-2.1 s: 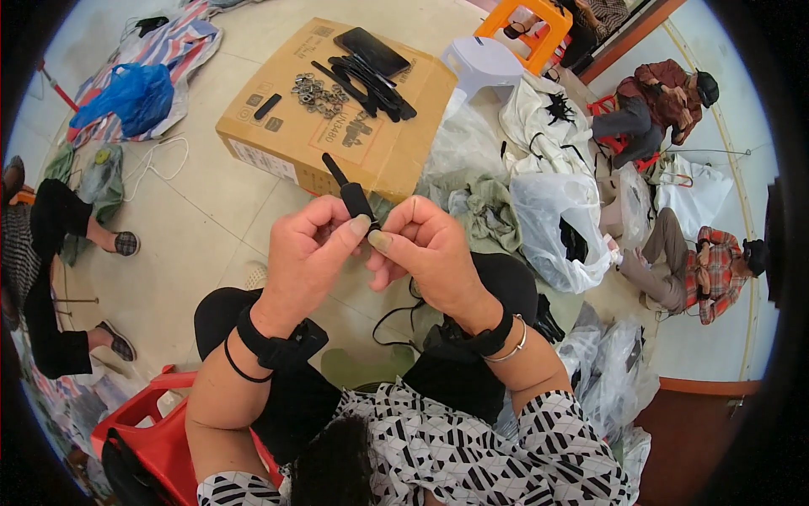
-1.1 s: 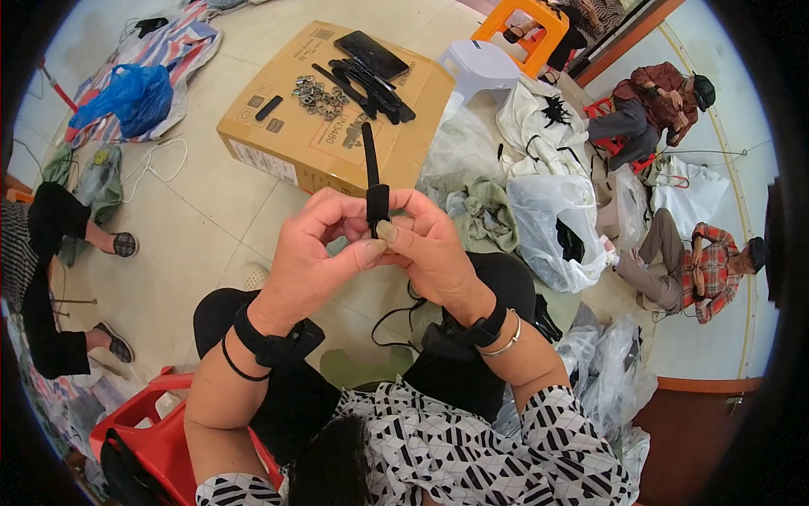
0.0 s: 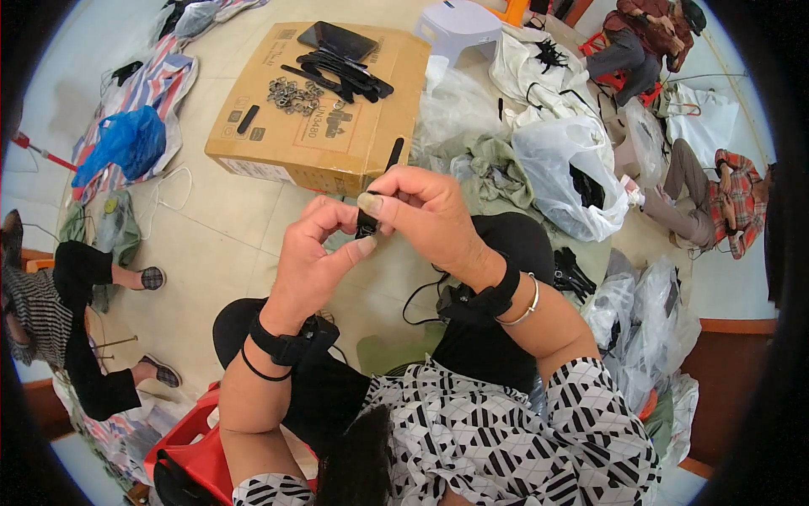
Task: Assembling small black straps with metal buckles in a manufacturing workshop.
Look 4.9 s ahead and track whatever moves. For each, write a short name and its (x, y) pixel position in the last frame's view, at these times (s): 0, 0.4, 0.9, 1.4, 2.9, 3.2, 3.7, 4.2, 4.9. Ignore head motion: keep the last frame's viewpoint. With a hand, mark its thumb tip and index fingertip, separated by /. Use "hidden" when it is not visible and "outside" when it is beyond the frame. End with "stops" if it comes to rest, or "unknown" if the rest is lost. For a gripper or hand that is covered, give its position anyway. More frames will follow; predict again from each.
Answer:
black strap with buckle: (369, 213) (362, 201) (364, 203) (355, 219) (320, 206) (413, 161) (555, 282) (510, 288) hidden
left hand: (371, 246)/(363, 229) (364, 239)/(358, 226) (365, 240)/(360, 226) (361, 235)/(340, 235) (309, 217)/(318, 235) (325, 211)/(337, 201) (340, 200)/(346, 193) (337, 210)/(340, 202) (347, 183)/(356, 188)
right hand: (373, 201)/(370, 204) (375, 186)/(371, 199) (371, 185)/(369, 202) (369, 189)/(369, 211) (335, 209)/(348, 198) (413, 168)/(416, 176) (559, 271)/(559, 281) (507, 276)/(512, 283) (625, 469)/(612, 453)

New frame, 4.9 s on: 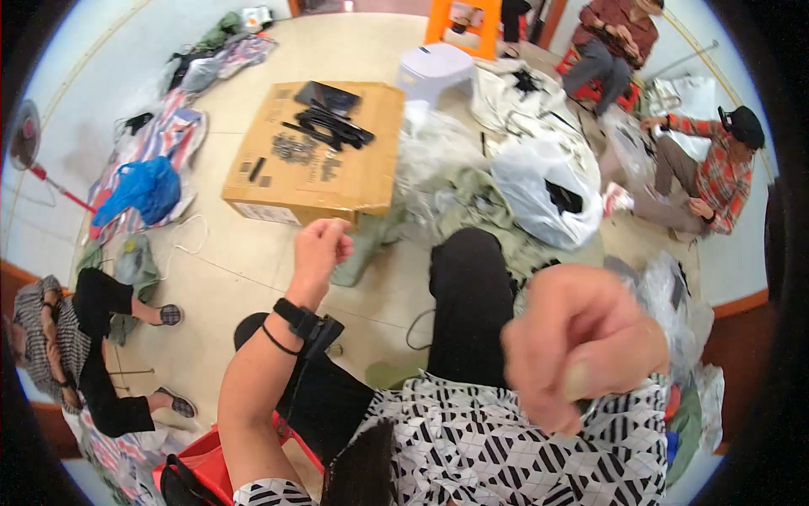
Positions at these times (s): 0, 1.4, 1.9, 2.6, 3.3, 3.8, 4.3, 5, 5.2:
black strap: (311, 134) (317, 132) (319, 152) (326, 209) (334, 240) (358, 195) (385, 150) (354, 201) (331, 233)
small metal buckle: hidden hidden hidden hidden hidden hidden hidden (316, 194) (297, 219)
left hand: (335, 219)/(343, 223) (313, 150)/(312, 144) (296, 138)/(296, 132) (295, 201)/(288, 180) (312, 244)/(320, 228) (318, 182)/(316, 185) (324, 164)/(317, 159) (309, 198)/(318, 194) (291, 227)/(302, 216)
right hand: (556, 380)/(541, 370) (353, 286)/(355, 296) (345, 287)/(345, 296) (366, 209)/(360, 200) (340, 268)/(323, 245) (360, 282)/(340, 263) (369, 273)/(361, 270) (350, 239)/(350, 245) (337, 246)/(338, 250)

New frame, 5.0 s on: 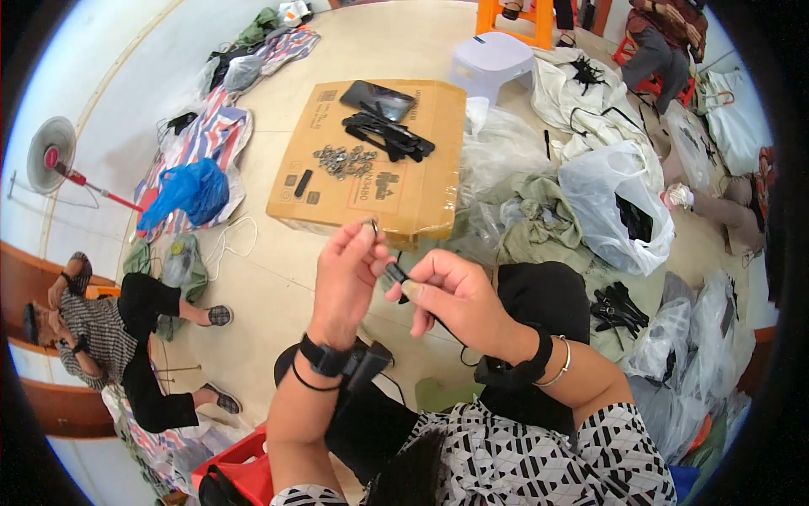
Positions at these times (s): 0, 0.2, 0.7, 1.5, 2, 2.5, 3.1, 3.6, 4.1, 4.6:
black strap: (420, 296) (412, 309) (402, 294) (423, 287) (424, 290) (439, 295) (464, 296) (457, 297) (437, 290) (391, 299)
small metal buckle: (373, 228) (346, 266) (344, 271) (382, 273) (363, 253) (358, 187) (392, 175) stops
small metal buckle: hidden hidden hidden hidden hidden hidden hidden (355, 165) (370, 218) (350, 277)
left hand: (365, 228)/(376, 221) (345, 266)/(358, 251) (353, 270)/(361, 252) (384, 278)/(392, 249) (374, 254)/(379, 238) (360, 194)/(365, 186) (361, 168)/(359, 160) (365, 167)/(359, 163) (361, 217)/(362, 198) (347, 284)/(345, 258)
right hand: (413, 285)/(412, 290) (398, 292)/(398, 294) (393, 270)/(388, 270) (412, 264)/(402, 265) (415, 261)/(407, 266) (428, 274)/(420, 275) (456, 280)/(445, 282) (446, 282)/(437, 283) (423, 269)/(416, 271) (377, 278)/(366, 276)

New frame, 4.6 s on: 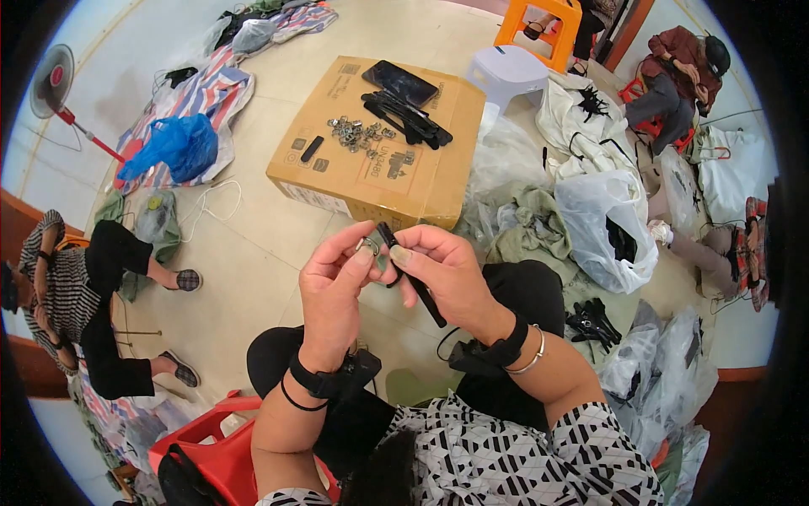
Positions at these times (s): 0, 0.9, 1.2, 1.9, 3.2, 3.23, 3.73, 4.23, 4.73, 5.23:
black strap: (411, 275) (404, 274) (423, 292) (421, 294) (411, 263) (411, 263) (411, 258) (411, 255) (411, 257) (412, 263)
small metal buckle: (369, 247) (367, 262) (344, 237) (385, 265) (401, 257) (401, 257) (411, 257) (415, 255) (417, 256) (415, 262)
left hand: (366, 253)/(366, 226) (361, 272)/(363, 246) (328, 241)/(346, 230) (370, 269)/(386, 245) (387, 265)/(376, 257) (386, 265)/(376, 257) (400, 270)/(389, 265) (394, 257)/(386, 258) stops
right hand: (401, 251)/(387, 248) (392, 259)/(381, 255) (404, 271)/(392, 271) (410, 279)/(398, 279) (422, 264)/(429, 254) (420, 265)/(427, 255) (413, 268)/(414, 247) (413, 266)/(414, 247) (416, 265)/(421, 249) (419, 273)/(422, 259)

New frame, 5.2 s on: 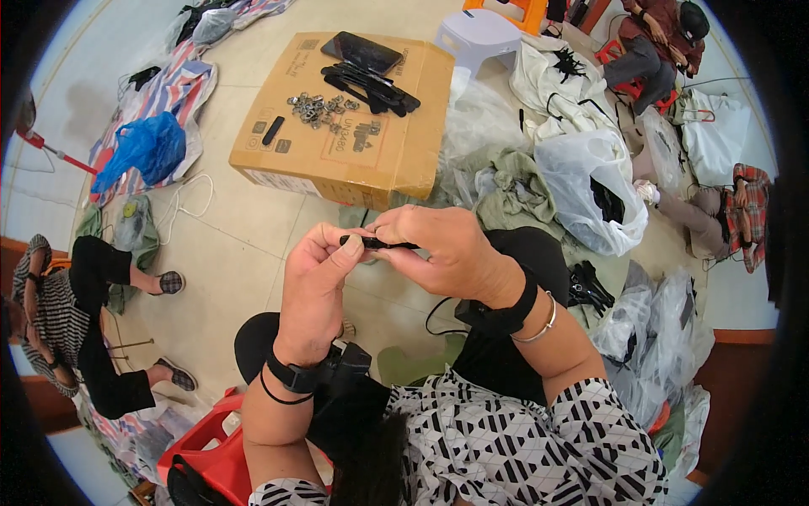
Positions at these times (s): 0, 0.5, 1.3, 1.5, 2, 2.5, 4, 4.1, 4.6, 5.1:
black strap: (380, 243) (382, 245) (387, 239) (384, 263) (407, 293) (380, 294) (403, 244) (403, 243) (394, 278) (416, 297)
left hand: (354, 240)/(349, 245) (363, 251)/(355, 253) (357, 235)/(352, 235) (354, 254)/(349, 255) (348, 356)/(278, 314) unknown
right hand: (389, 252)/(389, 237) (389, 252)/(394, 240) (383, 246)/(384, 234) (386, 264)/(386, 254) (415, 297)/(405, 291) (382, 288)/(377, 284) (401, 238)/(403, 240) (399, 236)/(401, 238) (393, 269)/(394, 268) (418, 294)/(408, 287)

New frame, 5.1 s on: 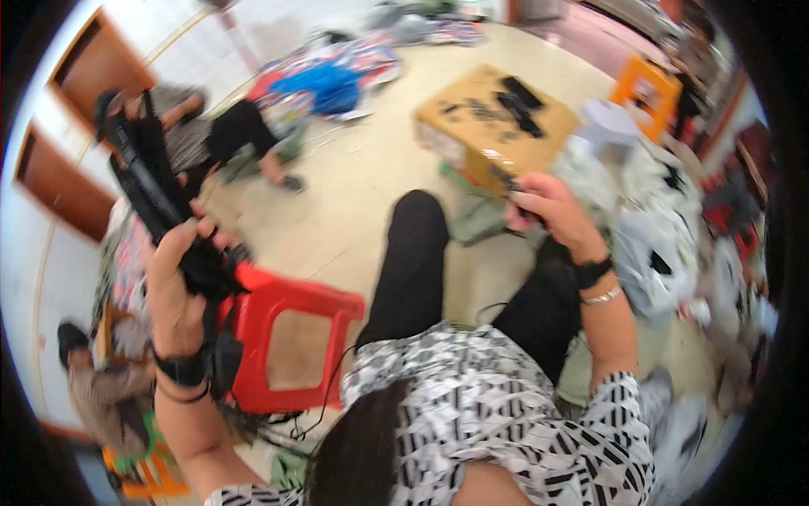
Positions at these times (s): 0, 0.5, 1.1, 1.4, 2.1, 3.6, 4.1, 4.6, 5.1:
black strap: (517, 195) (534, 165) (528, 148) stops
bundle of black straps: (171, 209) (376, 151) (495, 138) (546, 150) (662, 291) (646, 273) stops
left hand: (193, 226)/(191, 188) (404, 185)/(400, 152) (501, 178)/(499, 160) (540, 188)/(544, 162) (511, 210)/(515, 207) (472, 225)/(473, 219) (460, 222)/(460, 216) (448, 229)/(450, 227) (449, 226)/(452, 224)
right hand: (518, 195)/(512, 197) (536, 171)/(536, 170) (485, 153)/(483, 145) (540, 146)/(538, 143) (665, 289)/(665, 285) (643, 269)/(649, 262) (641, 265)/(649, 272) (628, 268)/(631, 271) (617, 262)/(622, 267)

